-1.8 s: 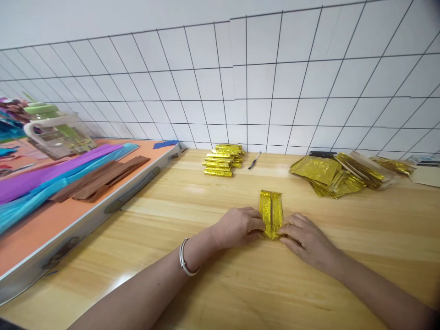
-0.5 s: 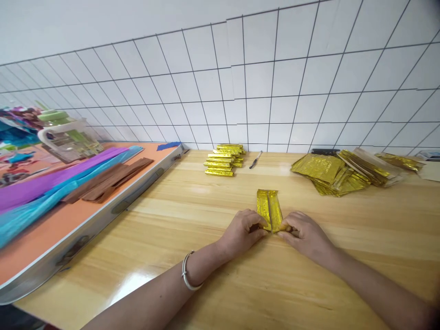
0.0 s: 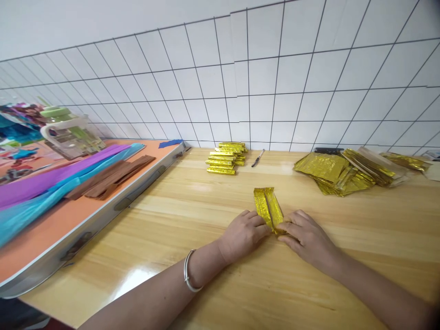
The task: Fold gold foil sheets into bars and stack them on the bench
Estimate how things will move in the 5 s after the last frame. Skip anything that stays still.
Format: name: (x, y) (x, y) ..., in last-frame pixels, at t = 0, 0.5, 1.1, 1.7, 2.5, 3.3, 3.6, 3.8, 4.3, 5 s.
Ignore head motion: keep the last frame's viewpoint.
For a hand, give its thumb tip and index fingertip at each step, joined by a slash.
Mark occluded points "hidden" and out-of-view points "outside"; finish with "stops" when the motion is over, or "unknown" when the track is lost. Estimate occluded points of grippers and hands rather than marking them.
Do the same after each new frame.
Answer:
left hand: (268, 234)/(271, 233) (268, 233)/(270, 231) (269, 233)/(271, 235) (265, 233)/(271, 234) (268, 238)/(266, 233) (265, 228)/(264, 228) (265, 226)/(266, 229) (267, 226)/(266, 229) (267, 226)/(266, 227) (272, 245)/(277, 237)
right hand: (282, 236)/(277, 230) (283, 231)/(278, 232) (284, 236)/(276, 234) (282, 231)/(277, 232) (281, 228)/(282, 234) (283, 229)/(284, 234) (282, 229)/(283, 234) (282, 228)/(284, 233) (283, 227)/(283, 231) (285, 225)/(278, 225)

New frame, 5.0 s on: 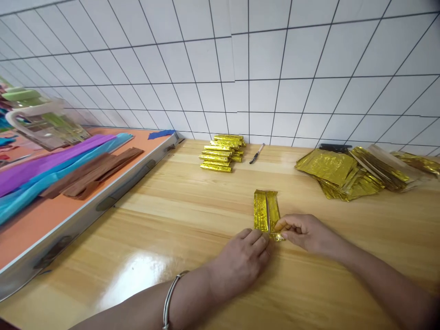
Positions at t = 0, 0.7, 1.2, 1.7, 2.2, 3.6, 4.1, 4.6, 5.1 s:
left hand: (268, 258)/(275, 248) (269, 260)/(275, 247) (269, 260)/(274, 249) (267, 264)/(274, 249) (259, 273)/(270, 252) (256, 234)/(254, 237) (253, 236)/(252, 240) (255, 240)/(259, 237) (260, 278)/(266, 252)
right hand: (283, 235)/(276, 233) (285, 237)/(282, 237) (289, 237)/(285, 237) (282, 232)/(274, 233) (283, 246)/(265, 241) (287, 250)/(261, 241) stops

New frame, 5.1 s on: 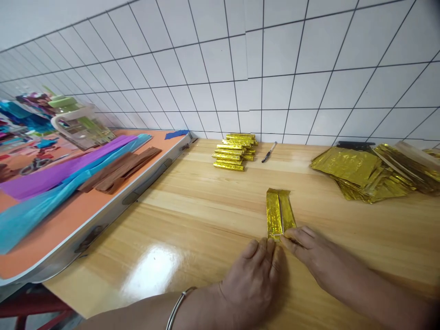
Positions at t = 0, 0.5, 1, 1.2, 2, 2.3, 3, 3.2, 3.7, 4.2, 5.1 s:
folded gold foil sheet: (280, 214) (280, 213) (280, 216) (280, 216) (281, 215) (282, 216) (273, 224) (273, 227) (279, 228) (278, 228) (280, 213)
left hand: (276, 279)/(282, 253) (275, 279)/(281, 252) (273, 274)/(276, 262) (278, 272)/(282, 256) (285, 279)/(287, 255) (285, 278)/(290, 247) (280, 272)/(292, 263) (243, 212)/(248, 198) (256, 234)/(266, 215) (258, 228)/(265, 219) (261, 220)/(272, 207)
right hand: (305, 253)/(278, 242) (307, 254)/(279, 242) (301, 240)/(283, 241) (298, 239)/(286, 233) (307, 276)/(288, 245) (305, 274)/(288, 248) (300, 249)/(291, 228) (300, 250)/(293, 228) (304, 247)/(294, 226) (306, 244)/(294, 228) (304, 221)/(295, 207)

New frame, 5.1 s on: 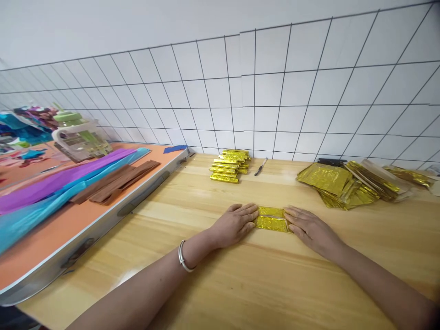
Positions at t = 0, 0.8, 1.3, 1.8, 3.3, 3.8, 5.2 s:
left hand: (253, 225)/(263, 213) (253, 224)/(259, 221) (252, 224)/(256, 222) (255, 227)/(257, 224) (254, 223)/(256, 225) (251, 221)/(253, 223) (251, 219)/(252, 222)
right hand: (292, 226)/(283, 213) (297, 230)/(287, 226) (294, 230)/(289, 229) (294, 233)/(288, 228) (295, 230)/(289, 227) (293, 228)/(290, 230) (291, 225)/(293, 229)

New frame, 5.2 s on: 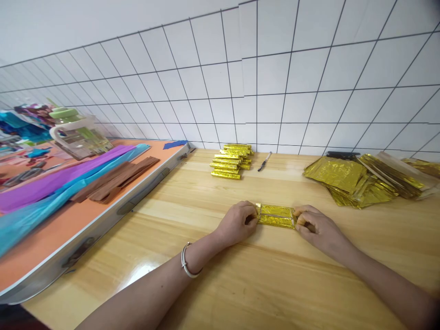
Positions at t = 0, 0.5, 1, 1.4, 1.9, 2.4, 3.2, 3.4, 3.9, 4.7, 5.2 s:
folded gold foil sheet: (276, 215) (275, 216) (276, 216) (277, 216) (276, 216) (276, 216) (275, 214) (275, 214) (276, 215) (278, 236) (278, 239)
right hand: (299, 226)/(301, 231) (300, 227)/(300, 231) (299, 226)/(301, 231) (299, 226)/(299, 226) (299, 224)/(298, 227) (299, 226)/(297, 228) (302, 229)/(295, 223) (304, 229)/(295, 223) (301, 227)/(295, 224) (311, 249)/(303, 249) (308, 249)/(304, 253)

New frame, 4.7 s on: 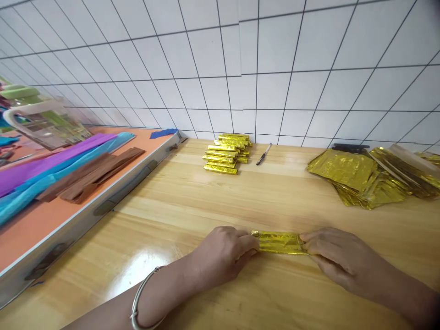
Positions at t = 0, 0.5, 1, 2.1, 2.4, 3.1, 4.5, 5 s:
folded gold foil sheet: (280, 243) (280, 248) (281, 247) (279, 246) (278, 246) (279, 248) (283, 254) (284, 251)
left hand: (253, 251)/(255, 254) (253, 253)/(255, 264) (253, 248)/(254, 254) (252, 238)/(252, 243) (253, 239)/(251, 240) (252, 241)/(250, 242) (257, 248)/(253, 247) (254, 244)/(253, 248)
right hand: (318, 259)/(308, 259) (315, 261)/(310, 264) (317, 256)/(315, 260) (308, 243)/(310, 252) (308, 244)/(308, 250) (309, 244)/(310, 250) (315, 248)/(312, 253) (316, 249)/(315, 255)

